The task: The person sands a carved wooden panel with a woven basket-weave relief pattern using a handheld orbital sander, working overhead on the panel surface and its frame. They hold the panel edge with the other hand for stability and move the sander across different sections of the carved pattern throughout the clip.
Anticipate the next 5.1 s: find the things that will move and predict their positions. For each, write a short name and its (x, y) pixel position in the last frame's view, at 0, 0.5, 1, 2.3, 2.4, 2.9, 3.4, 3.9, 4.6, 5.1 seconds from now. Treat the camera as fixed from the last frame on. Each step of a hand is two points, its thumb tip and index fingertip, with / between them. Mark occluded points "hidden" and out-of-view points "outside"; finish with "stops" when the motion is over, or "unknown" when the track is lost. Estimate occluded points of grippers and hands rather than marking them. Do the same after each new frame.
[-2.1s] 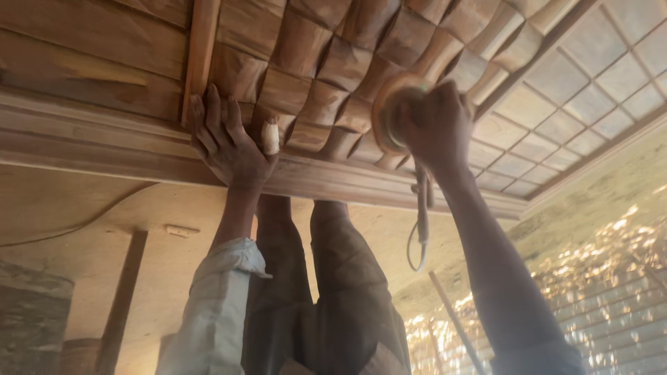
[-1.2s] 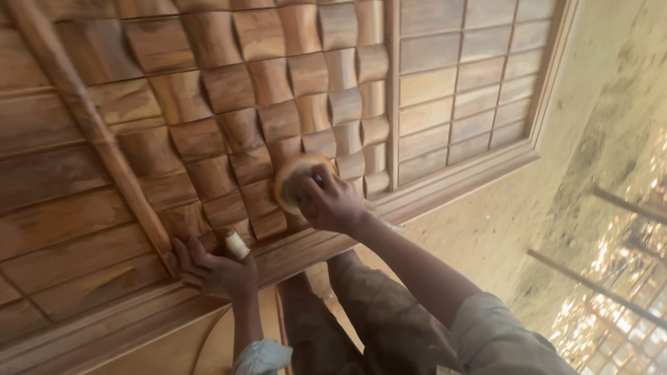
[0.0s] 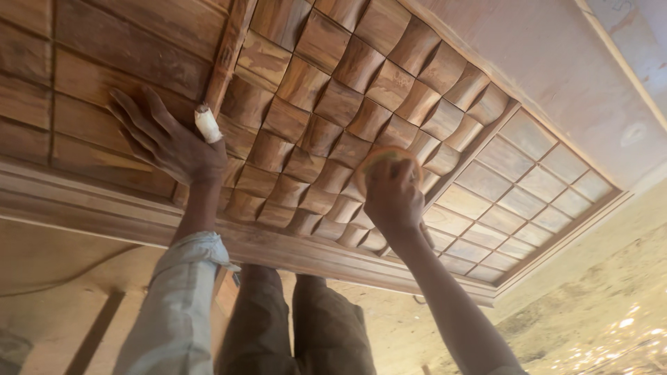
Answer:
orbital sander with orange disc: (389, 174) (389, 178) (390, 175) (333, 180) (310, 185) (367, 183) (378, 164) (374, 175) stops
left hand: (202, 104)/(144, 85) (199, 104)/(139, 86) (197, 105)/(138, 86) (195, 107)/(137, 90) (196, 107)/(136, 89) (196, 111)/(137, 94) (201, 111)/(138, 93) (200, 114)/(138, 95) stops
right hand: (373, 178)/(387, 166) (373, 181)/(386, 167) (372, 176)/(387, 168) (322, 187)/(332, 167) (295, 193)/(307, 177) (365, 185)/(386, 177) (372, 171)/(395, 163) (371, 182)/(392, 174) stops

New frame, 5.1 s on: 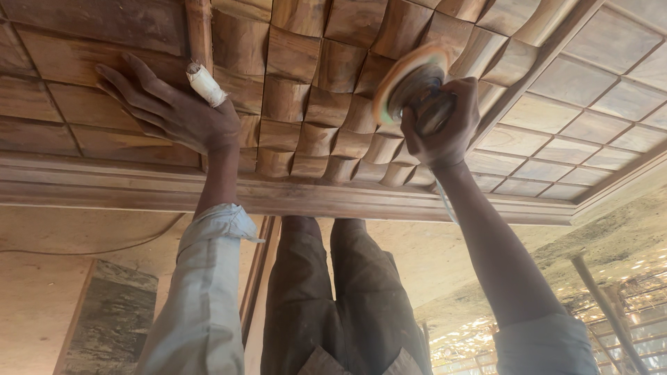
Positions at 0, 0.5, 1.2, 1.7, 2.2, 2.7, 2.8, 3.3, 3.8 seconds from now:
orbital sander with orange disc: (420, 92) (424, 87) (434, 70) (434, 62) (332, 150) (441, 86) (443, 87) (449, 68) (448, 64)
left hand: (197, 67)/(128, 60) (198, 66)/(128, 58) (197, 64)/(128, 57) (195, 63)/(127, 55) (195, 58)/(123, 54) (196, 61)/(125, 51) (197, 59)/(127, 51) (205, 61)/(130, 55) (206, 52)/(132, 48)
right hand: (412, 106)/(444, 91) (418, 104)/(448, 85) (422, 90)/(456, 73) (422, 82)/(456, 61) (324, 170)/(340, 147) (426, 104)/(446, 75) (421, 106)/(435, 78) (436, 65)/(485, 39) (451, 43)/(492, 41)

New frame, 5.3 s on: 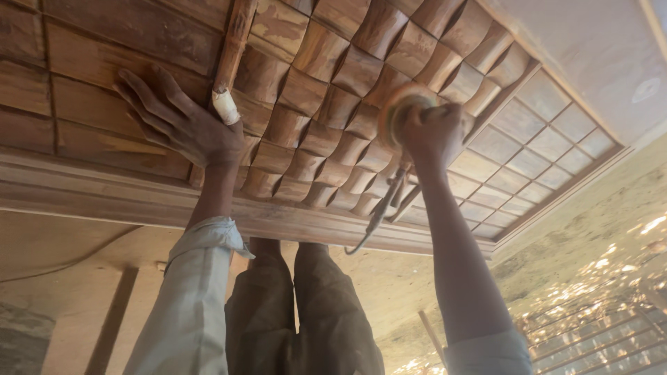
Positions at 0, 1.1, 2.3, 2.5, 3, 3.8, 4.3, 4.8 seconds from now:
orbital sander with orange disc: (412, 120) (438, 102) (422, 104) (423, 103) (423, 103) (436, 110) (463, 90) (454, 80)
left hand: (220, 87)/(154, 65) (216, 89)/(153, 73) (206, 96)/(142, 80) (209, 100)/(145, 78) (210, 97)/(147, 80) (212, 92)/(146, 74) stops
right hand: (415, 112)/(440, 113) (433, 97)/(461, 108) (408, 103)/(440, 109) (409, 101)/(441, 108) (410, 100)/(443, 106) (429, 103)/(456, 108) (452, 84)/(488, 87) (437, 85)/(473, 77)

